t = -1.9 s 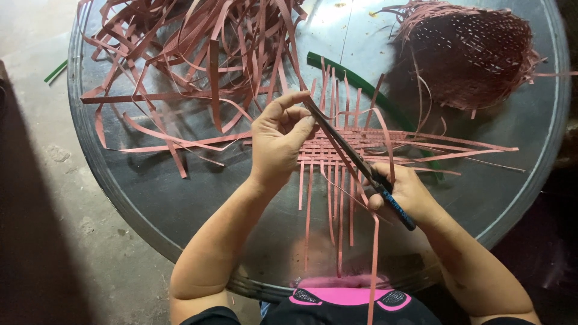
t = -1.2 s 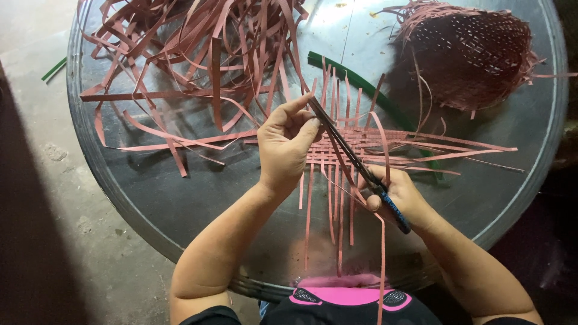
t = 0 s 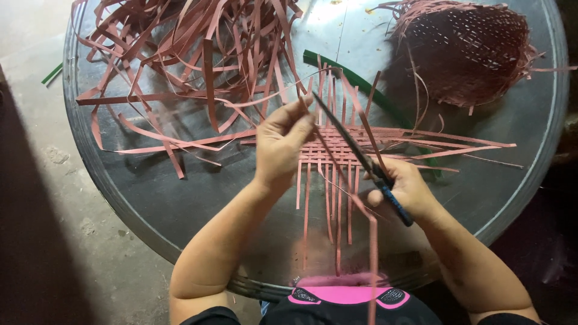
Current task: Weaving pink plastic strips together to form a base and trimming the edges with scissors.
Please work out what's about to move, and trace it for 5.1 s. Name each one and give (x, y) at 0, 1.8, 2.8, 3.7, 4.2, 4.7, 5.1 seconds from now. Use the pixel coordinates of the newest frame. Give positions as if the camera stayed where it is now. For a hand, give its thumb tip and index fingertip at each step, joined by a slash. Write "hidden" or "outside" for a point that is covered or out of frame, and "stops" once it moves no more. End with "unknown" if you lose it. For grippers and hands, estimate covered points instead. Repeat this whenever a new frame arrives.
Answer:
large black-handled scissors: (368, 167) (531, 132) (521, 126) (525, 133) (530, 139) (471, 144) (455, 137)
wide green plastic strip: (379, 99) (379, 99) (379, 99) (376, 96) (413, 39) outside (320, 47)
left hand: (313, 113)/(310, 94) (338, 24)/(336, 13) (316, 114)/(301, 123) (350, 76)/(353, 78) (361, 14)/(365, 22) (291, 22)/(288, 15) (336, 108)/(334, 101)
right hand: (369, 197)/(367, 178) (518, 154)/(467, 139) (481, 150)/(455, 139) (496, 154)/(465, 142) (502, 157)/(471, 142) (429, 169)/(427, 154) (406, 173)/(409, 167)

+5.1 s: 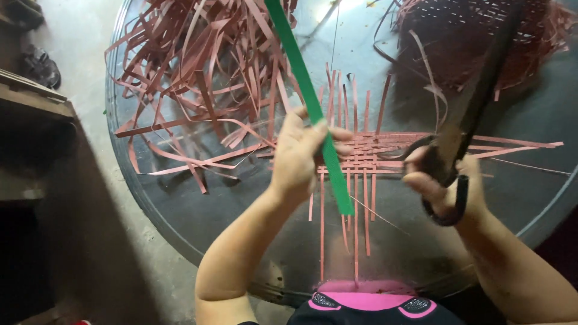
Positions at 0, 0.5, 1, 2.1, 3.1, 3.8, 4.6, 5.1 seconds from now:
large black-handled scissors: (456, 135) (402, 159) (395, 177) (362, 202) (369, 202) (374, 199) (364, 204) (363, 204)
wide green plastic strip: (296, 63) (286, 54) (195, 74) (198, 90) (203, 99) (197, 103) (143, 126) (174, 122)
left hand: (322, 119)/(322, 111) (344, 141)/(337, 125) (308, 141)/(301, 121) (283, 135)/(264, 98) (286, 140)/(277, 115) (286, 143)/(277, 118) (233, 133)/(229, 124) (252, 132)/(251, 137)
right hand: (404, 178)/(409, 170) (366, 198)/(374, 185) (375, 222)/(373, 192) (391, 275)/(356, 212) (361, 246)/(371, 216) (371, 221)/(379, 213) (358, 227)/(378, 219) (381, 264)/(364, 216)

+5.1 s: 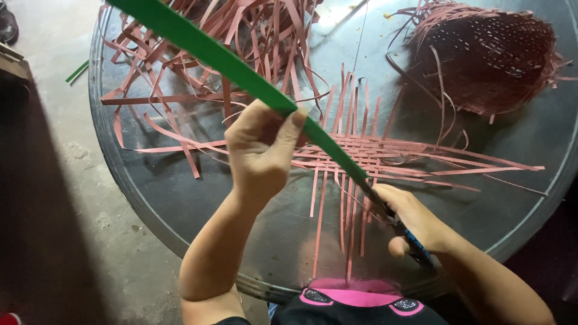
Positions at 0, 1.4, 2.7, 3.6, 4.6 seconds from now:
large black-handled scissors: (377, 202) (381, 207) (382, 206) (386, 207) (366, 218)
wide green plastic strip: (248, 81) (254, 88) (250, 88) (262, 89) (186, 130)
left hand: (303, 111)/(300, 116) (302, 111)/(302, 118) (304, 114)/(304, 120) (313, 115)/(310, 121) (219, 119)/(237, 99)
right hand: (397, 261)/(372, 215) (368, 237)/(377, 224) (374, 244)/(380, 220) (376, 232)/(384, 221) (364, 239)/(378, 233)

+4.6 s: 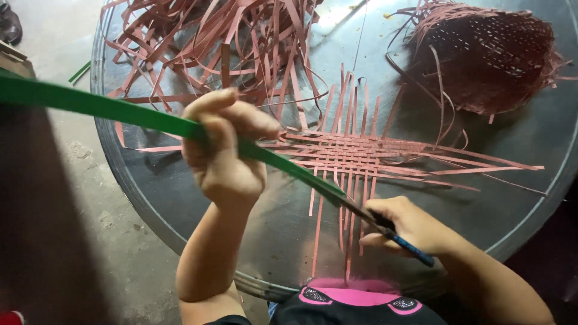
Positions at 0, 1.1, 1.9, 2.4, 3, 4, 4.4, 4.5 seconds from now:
wide green plastic strip: (185, 128) (199, 107) (197, 106) (211, 104) (197, 125) (199, 117) (196, 128) (212, 125)
left hand: (218, 117)/(235, 98) (217, 115)/(258, 134) (213, 114)/(254, 134) (217, 106)/(260, 121) (186, 122)/(238, 140) (179, 114)/(231, 131) (151, 117)/(214, 131) (174, 114)/(231, 131)
right hand: (363, 238)/(378, 231) (353, 248)/(372, 239) (355, 246)/(371, 233) (371, 251)/(371, 232) (351, 248)/(370, 237) (357, 232)/(379, 234) (355, 251)/(375, 239) (358, 255)/(372, 240)

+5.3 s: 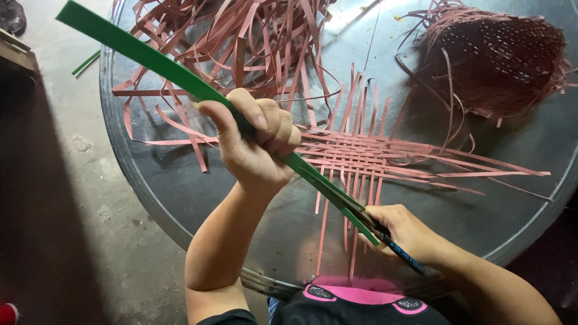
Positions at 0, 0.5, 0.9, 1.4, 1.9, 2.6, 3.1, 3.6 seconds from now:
wide green plastic strip: (239, 119) (242, 124) (253, 128) (256, 125) (255, 137) (263, 135) (294, 148) (296, 146)
left hand: (206, 108)/(259, 127) (210, 112)/(263, 131) (222, 115)/(274, 135) (213, 105)/(264, 116) (187, 93)/(234, 110) (198, 90)/(244, 110) (232, 102)/(278, 121) (237, 95)/(279, 116)
right hand: (360, 235)/(376, 237) (358, 253)/(381, 232) (361, 255)/(379, 235) (356, 236)/(381, 232) (387, 256)/(358, 232) (351, 245)/(366, 237) (359, 246)/(371, 241) (360, 236)/(380, 239)

